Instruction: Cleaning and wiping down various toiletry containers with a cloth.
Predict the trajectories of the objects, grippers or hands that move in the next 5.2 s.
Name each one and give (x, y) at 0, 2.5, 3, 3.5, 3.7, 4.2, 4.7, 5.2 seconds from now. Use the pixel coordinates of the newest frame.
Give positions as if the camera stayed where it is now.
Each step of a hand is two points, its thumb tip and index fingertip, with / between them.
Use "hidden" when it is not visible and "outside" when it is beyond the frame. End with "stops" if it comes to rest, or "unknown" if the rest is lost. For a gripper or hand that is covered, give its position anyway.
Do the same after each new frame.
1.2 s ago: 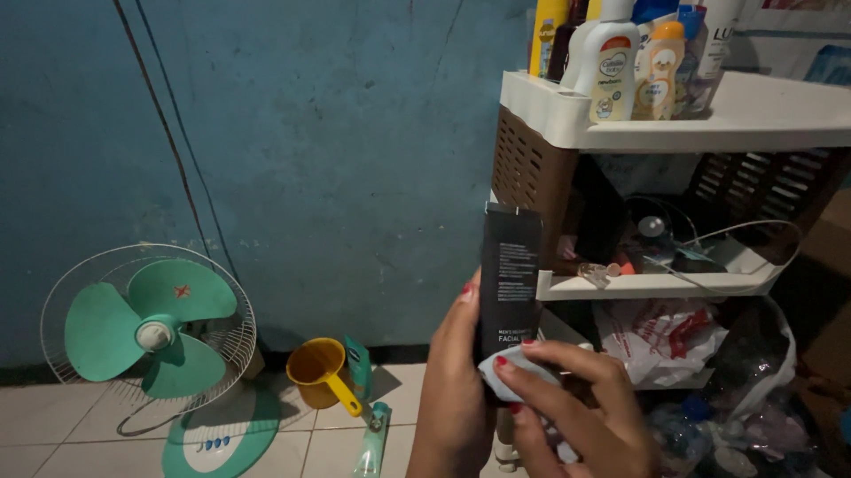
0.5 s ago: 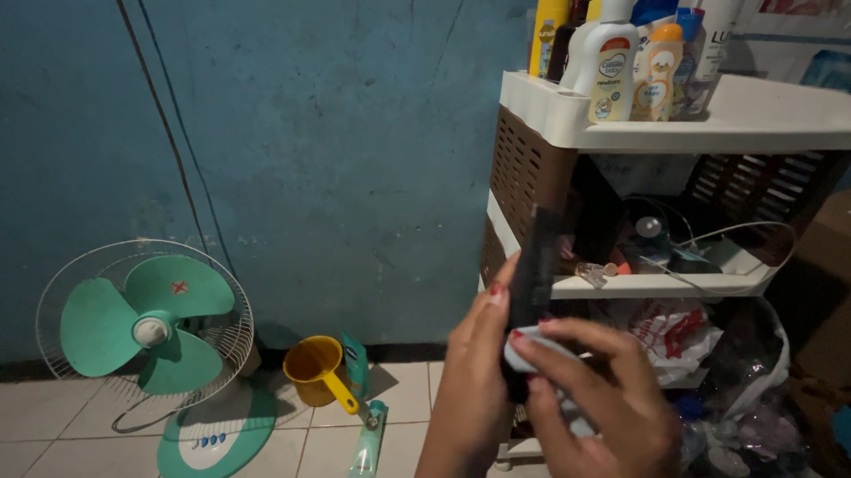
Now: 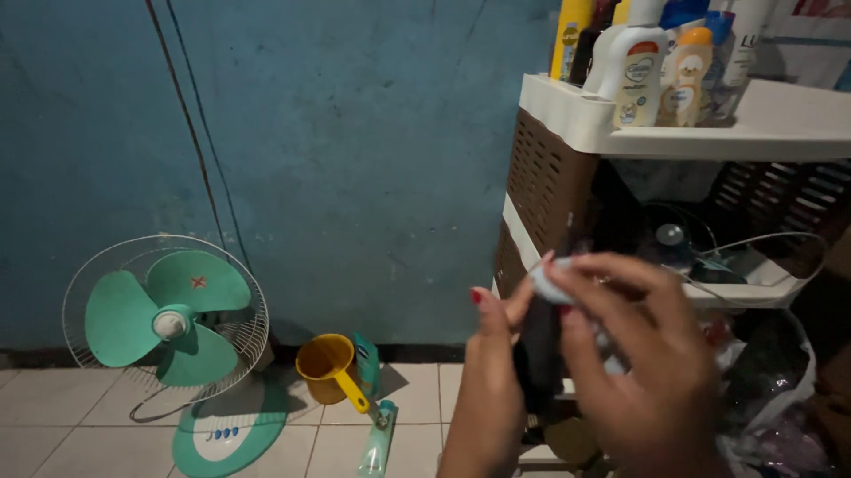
black facial wash tube: (545, 325) (518, 245) (540, 272) (552, 273) (611, 259) (849, 67) (736, 72) (714, 77)
light blue-grey cloth: (564, 292) (561, 278) (585, 298) (584, 283) (648, 288) (786, 162) (740, 120) (733, 118)
left hand: (475, 289)/(550, 263) (556, 247)/(540, 223) (573, 269)/(545, 243) (524, 269)/(557, 269) (567, 240)/(584, 226) (655, 125)/(648, 65) (621, 126)/(613, 91) (618, 130)/(611, 96)

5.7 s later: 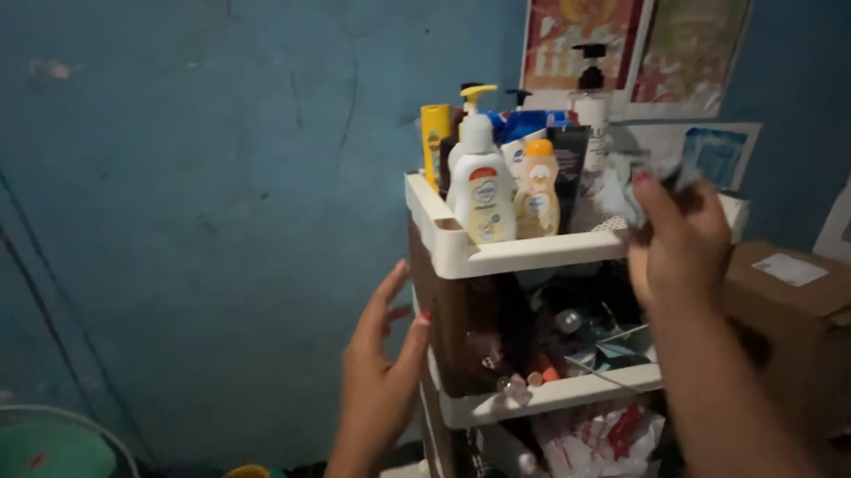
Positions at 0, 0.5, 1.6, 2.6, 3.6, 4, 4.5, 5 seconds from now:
light blue-grey cloth: (630, 189) (368, 442) (380, 462) outside (287, 456) outside (423, 383) (523, 348)
yellow-green tube with pink cap: outside outside outside outside (317, 436) (298, 418) (373, 438) (457, 447)
left hand: (425, 317)/(404, 265) (295, 419)/(309, 395) (213, 449)/(234, 435) (261, 445)/(278, 430) (266, 456)/(320, 417) (231, 470)/(306, 406) (360, 468)/(364, 415) (401, 451)/(426, 443)
right hand: (642, 186)/(655, 171) (396, 405)/(390, 389) (381, 454)/(392, 423) outside outside/(287, 438) outside/(267, 465) (427, 412)/(432, 363) (557, 367)/(554, 335)

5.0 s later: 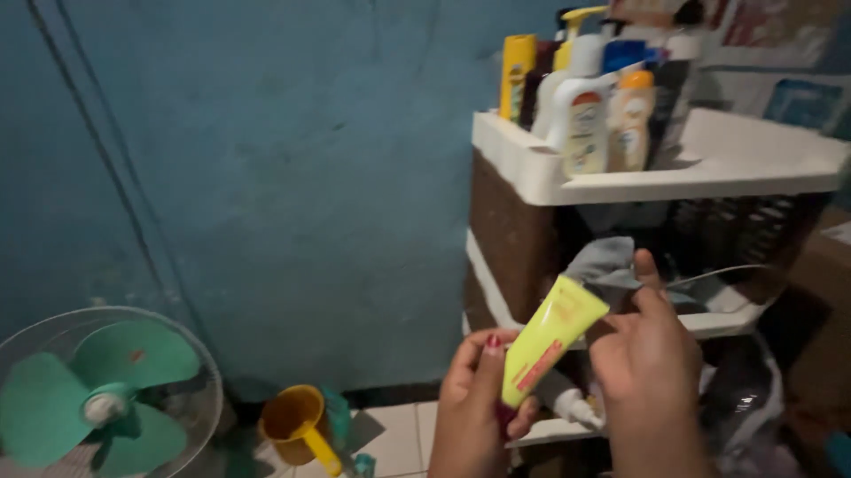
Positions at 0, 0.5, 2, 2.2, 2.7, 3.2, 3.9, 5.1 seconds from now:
light blue-grey cloth: (605, 270) (769, 242) (754, 126) (708, 152) (703, 154) (702, 174) (362, 403) (419, 293)
yellow-green tube with pink cap: (548, 341) (708, 299) (772, 69) (692, 117) (674, 112) stops
teal Vaseline lotion tube: (335, 418) (335, 418) (335, 418) (335, 418) (335, 418) (335, 418) (335, 418) (381, 340)
left hand: (496, 341)/(515, 339) (623, 280)/(633, 297) (616, 167)/(594, 135) (574, 172)/(563, 136) (581, 185)/(570, 139) (540, 215)/(526, 154) (249, 347)/(259, 332) (328, 341)/(378, 349)
right hand: (639, 287)/(638, 258) (841, 209)/(830, 195) (776, 84)/(765, 81) (711, 118)/(716, 108) (700, 127)/(698, 121) (708, 146)/(701, 143) (346, 379)/(349, 382) (406, 255)/(397, 261)

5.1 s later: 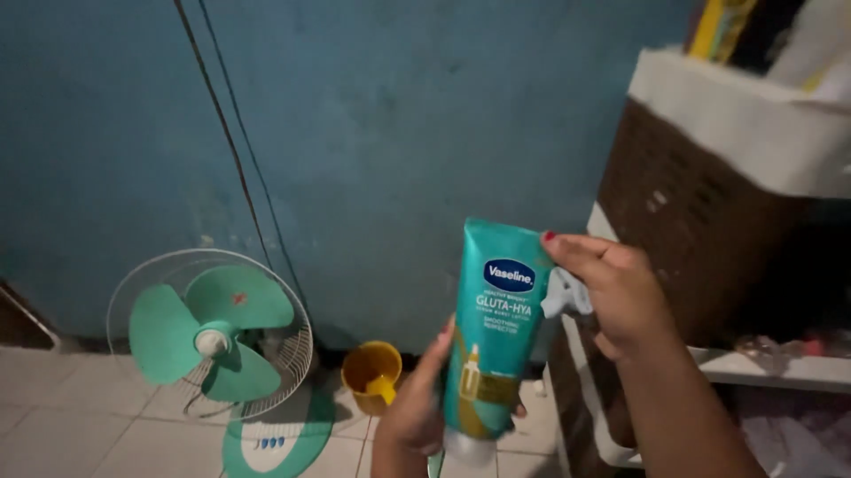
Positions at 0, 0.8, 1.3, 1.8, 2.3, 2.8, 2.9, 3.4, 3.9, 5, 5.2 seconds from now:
light blue-grey cloth: (565, 293) (592, 290) (624, 287) (623, 372) (622, 447) (607, 423) (619, 412) (761, 325) (588, 442) outside outside
teal Vaseline lotion tube: (495, 332) (515, 321) (589, 413) (616, 425) (544, 353) (550, 369) (574, 358) (678, 403) (617, 355) (577, 359) (595, 321)
left hand: (443, 331)/(496, 347) (452, 349)/(510, 318) (537, 388)/(558, 331) (582, 404)/(605, 362) (493, 358)/(536, 331) (530, 406)/(498, 341) (553, 381)/(526, 342) (607, 392)/(629, 329) (504, 378)/(587, 330) outside/(654, 380) (677, 457)/(533, 331)
right hand: (554, 243)/(537, 249) outside (635, 318)/(588, 246) (653, 371)/(598, 301) (631, 472)/(611, 368) (645, 407)/(596, 394) (660, 416)/(615, 388) (765, 370)/(743, 272) outside/(565, 451) (781, 379)/(695, 368) (720, 391)/(644, 400)

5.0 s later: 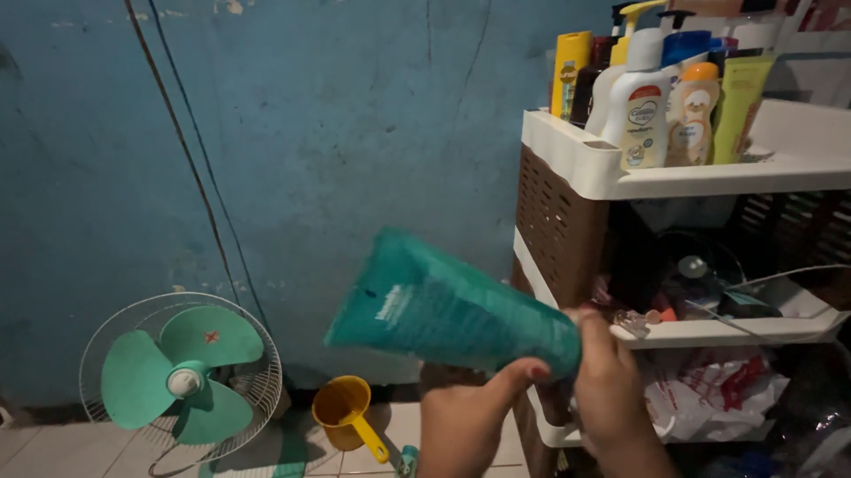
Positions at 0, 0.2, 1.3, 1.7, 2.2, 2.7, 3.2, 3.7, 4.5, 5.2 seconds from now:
light blue-grey cloth: (569, 392) (543, 405) (530, 415) (529, 374) (540, 415) (547, 436) (492, 371) (500, 358) (511, 338) (496, 448)
teal Vaseline lotion tube: (459, 312) (469, 286) (479, 296) (429, 327) (478, 305) (438, 313) (469, 312) (508, 348) (453, 313) (415, 307)
left hand: (539, 363)/(503, 315) (512, 355)/(430, 299) (483, 351)/(446, 301) (475, 323)/(456, 305) (494, 338)/(449, 304) (423, 325)/(432, 287) (419, 331)/(481, 323) (446, 335)/(488, 322) (427, 326)/(451, 297) (398, 328)/(406, 298)
right hand: (595, 313)/(550, 318) (568, 332)/(523, 348) (535, 351)/(501, 375) (535, 366)/(519, 358) (561, 362)/(540, 361) (554, 371)/(514, 399) (477, 429)/(454, 363) (489, 349)/(455, 286) (516, 360)/(515, 305) (519, 389)/(519, 386)

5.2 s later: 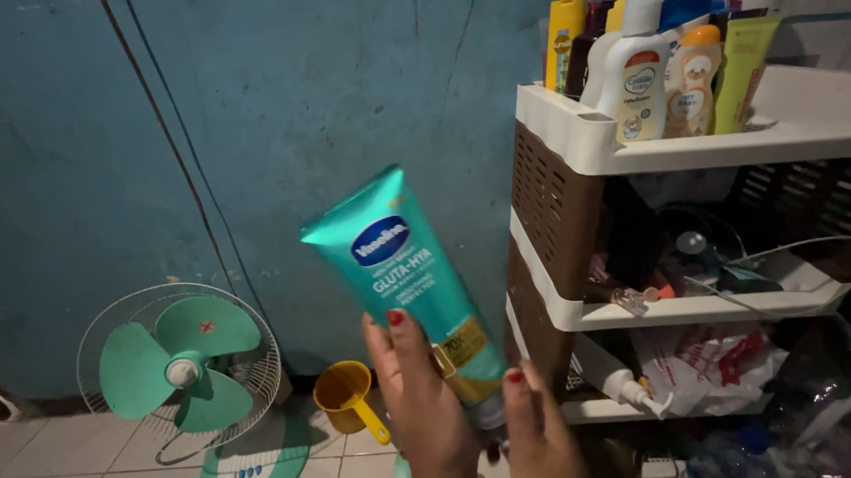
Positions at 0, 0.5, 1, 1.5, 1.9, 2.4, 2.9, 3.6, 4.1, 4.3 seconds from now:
light blue-grey cloth: (497, 436) (518, 421) (548, 408) (533, 352) (565, 361) (590, 384) (558, 417) (569, 436) (581, 400) (593, 384)
teal Vaseline lotion tube: (410, 295) (450, 298) (459, 300) (427, 314) (440, 321) (482, 306) (510, 293) (556, 297) (511, 291) (483, 308)
left hand: (392, 317)/(401, 286) (416, 309)/(440, 281) (456, 307)/(423, 287) (412, 307)/(400, 316) (435, 310)/(424, 325) (500, 324)/(444, 289) (516, 321)/(468, 271) (555, 363)/(518, 302) (510, 333)/(491, 291) (449, 327)/(504, 306)
right hand: (520, 376)/(521, 372) (515, 374)/(488, 429) (572, 343)/(513, 355) (531, 398)/(523, 347) (557, 375)/(572, 348) (609, 338)/(564, 346) (568, 351)/(524, 362) (586, 354)/(532, 387) (596, 383)/(593, 361) (598, 391)/(620, 347)

